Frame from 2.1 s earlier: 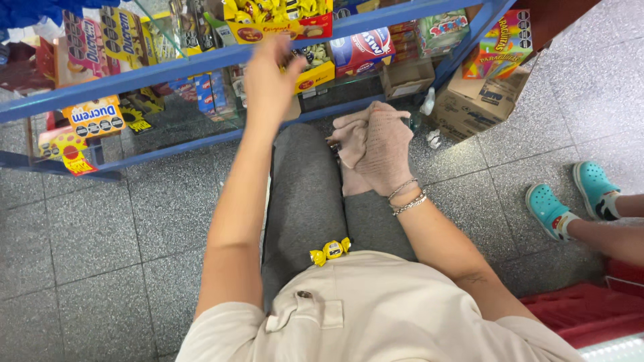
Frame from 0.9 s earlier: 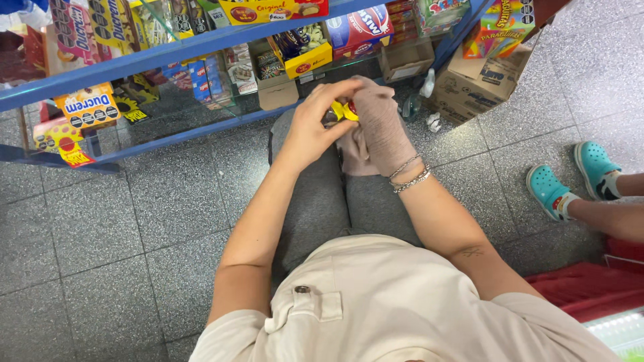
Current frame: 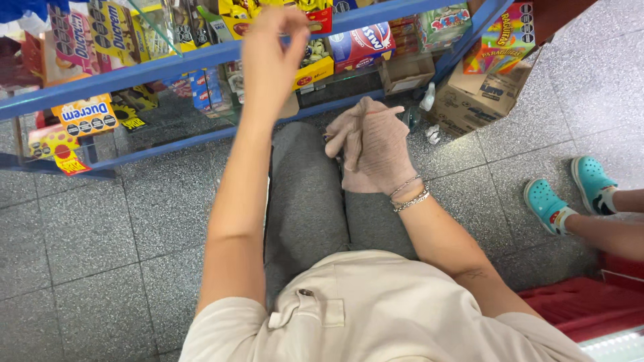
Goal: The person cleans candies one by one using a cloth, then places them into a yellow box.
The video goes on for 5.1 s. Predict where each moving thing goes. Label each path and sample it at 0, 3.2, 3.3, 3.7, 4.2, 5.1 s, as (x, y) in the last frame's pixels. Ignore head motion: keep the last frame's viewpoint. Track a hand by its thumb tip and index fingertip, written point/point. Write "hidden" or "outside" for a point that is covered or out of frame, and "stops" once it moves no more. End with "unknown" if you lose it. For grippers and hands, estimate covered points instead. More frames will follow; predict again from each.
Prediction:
pinkish-beige cloth: (370, 144) (374, 109) (377, 110) (379, 100) (386, 110) (381, 111)
yellow and red Original candy box: (277, 15) hidden outside hidden hidden outside
bunch of dark blue snack bars: (288, 53) (288, 53) (288, 53) (288, 53) (288, 53) (284, 32)
right hand: (413, 143)/(350, 181) (373, 134)/(363, 122) (371, 134)/(368, 117) (391, 122)/(367, 110) (388, 129)/(372, 128) (359, 139)/(346, 130)

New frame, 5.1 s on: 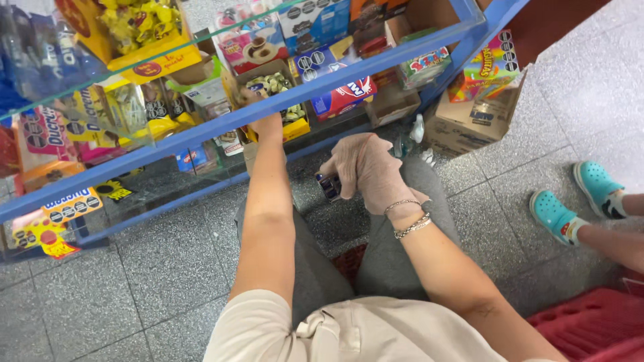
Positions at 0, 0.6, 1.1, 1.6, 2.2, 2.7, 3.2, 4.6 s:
pinkish-beige cloth: (366, 169) (370, 167) (383, 169) (382, 167) (385, 158) (389, 161) (445, 164) (403, 179)
yellow Blanco candy box: (272, 101) (272, 101) (272, 101) (272, 101) (276, 113) (289, 157) (319, 234) (285, 237)
bunch of dark blue snack bars: (258, 93) (310, 77) (406, 69) (426, 55) (426, 55) (426, 55) (426, 55) hidden
left hand: (262, 94)/(246, 93) (315, 97)/(303, 96) (400, 50)/(391, 50) (398, 66)/(387, 49) (275, 134)/(285, 155) (282, 189)/(276, 178) (267, 224)/(271, 201) (229, 265)/(233, 226)
right hand: (346, 203)/(333, 190) (371, 190)/(355, 185) (420, 189)/(424, 180) (413, 190)/(413, 182) (394, 173)/(397, 170) (376, 169)/(380, 176) (458, 141)/(449, 147) (455, 166)/(424, 137)

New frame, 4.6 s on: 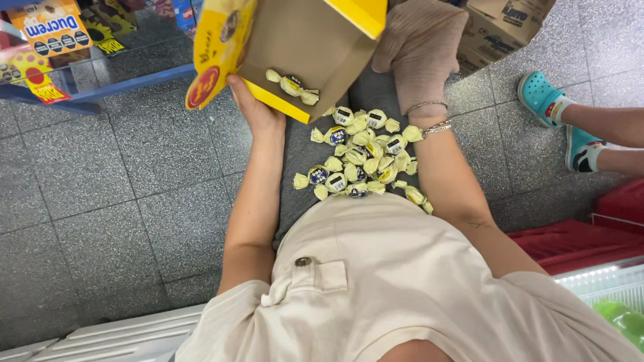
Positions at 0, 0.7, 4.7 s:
pinkish-beige cloth: (421, 48) (400, 12) (431, 13)
yellow Blanco candy box: (294, 52) (448, 112) hidden
left hand: (231, 82)/(236, 50) (353, 175)/(343, 158) unknown
right hand: (482, 29)/outside (418, 36)/(424, 27) (415, 9)/outside

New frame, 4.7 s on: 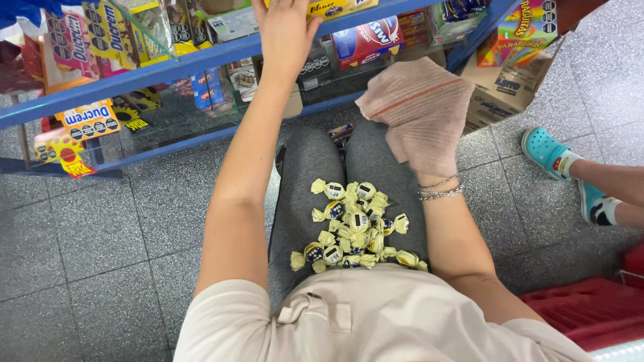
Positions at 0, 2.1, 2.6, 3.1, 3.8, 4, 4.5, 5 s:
pinkish-beige cloth: (421, 111) (381, 135) (391, 129) (379, 147) (384, 151) (377, 140) (387, 133) (381, 136)
pale yellow and blue wrapped candy: (365, 191) (365, 191) (361, 198) (349, 128) (348, 129) (337, 86) hidden hidden
right hand: (405, 107)/(405, 93) (370, 140)/(366, 141) (345, 135)/(346, 110) (331, 164)/(341, 115) (341, 157)/(357, 141) (348, 147)/(362, 142) (373, 125)/(353, 115) (373, 131)/(358, 123)

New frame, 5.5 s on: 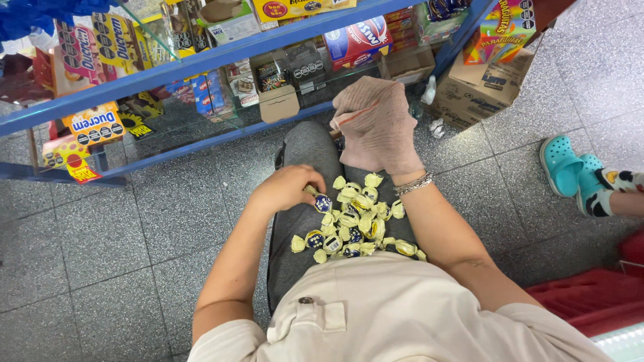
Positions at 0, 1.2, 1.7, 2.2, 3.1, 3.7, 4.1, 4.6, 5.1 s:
pinkish-beige cloth: (374, 124) (377, 130) (381, 123) (391, 111) (372, 127) (383, 137) (385, 131) (389, 121) (396, 113)
pale yellow and blue wrapped candy: (322, 202) (336, 99) hidden hidden hidden hidden hidden hidden hidden
pale yellow and blue wrapped candy: (350, 191) (350, 191) (350, 191) (350, 183) (345, 122) (351, 119) (352, 121) hidden hidden
left hand: (315, 207)/(322, 197) (315, 111)/(316, 109) unknown
right hand: (369, 118)/(362, 112) (352, 108)/(356, 113) (364, 123)/(375, 109) (372, 137)/(385, 122) (340, 157)/(355, 129) (352, 153)/(370, 125) (335, 160)/(356, 105) (390, 89)/(374, 90) (371, 109)/(367, 112)

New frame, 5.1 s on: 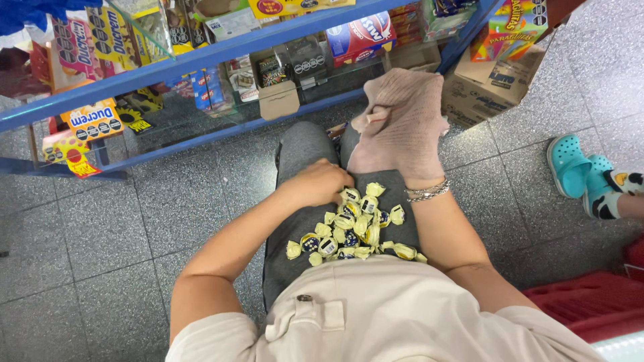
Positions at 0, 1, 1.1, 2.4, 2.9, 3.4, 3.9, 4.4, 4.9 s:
pinkish-beige cloth: (399, 121) (388, 142) (392, 143) (383, 140) (398, 129) (404, 123) (370, 149) (415, 137) (417, 134)
pale yellow and blue wrapped candy: (349, 197) (351, 155) (347, 164) (319, 25) hidden hidden hidden hidden hidden
pale yellow and blue wrapped candy: hidden (351, 194) (351, 194) (351, 194) (351, 194) (350, 195) (335, 133) (374, 135) hidden
left hand: (343, 207)/(352, 193) (343, 143)/(346, 130) (344, 146)/(344, 129) (295, 34)/(298, 31) (304, 20)/(317, 11) (342, 197)/(354, 183) (342, 141)/(347, 132) (357, 141)/(360, 136) (317, 35)/(322, 23)
right hand: (373, 117)/(369, 119) (376, 115)/(399, 117) (376, 114)/(400, 116) (383, 134)/(383, 127) (430, 122)/(443, 109) (392, 123)/(395, 106) (352, 142)/(360, 120) (437, 122)/(435, 127) (437, 96)/(383, 120)

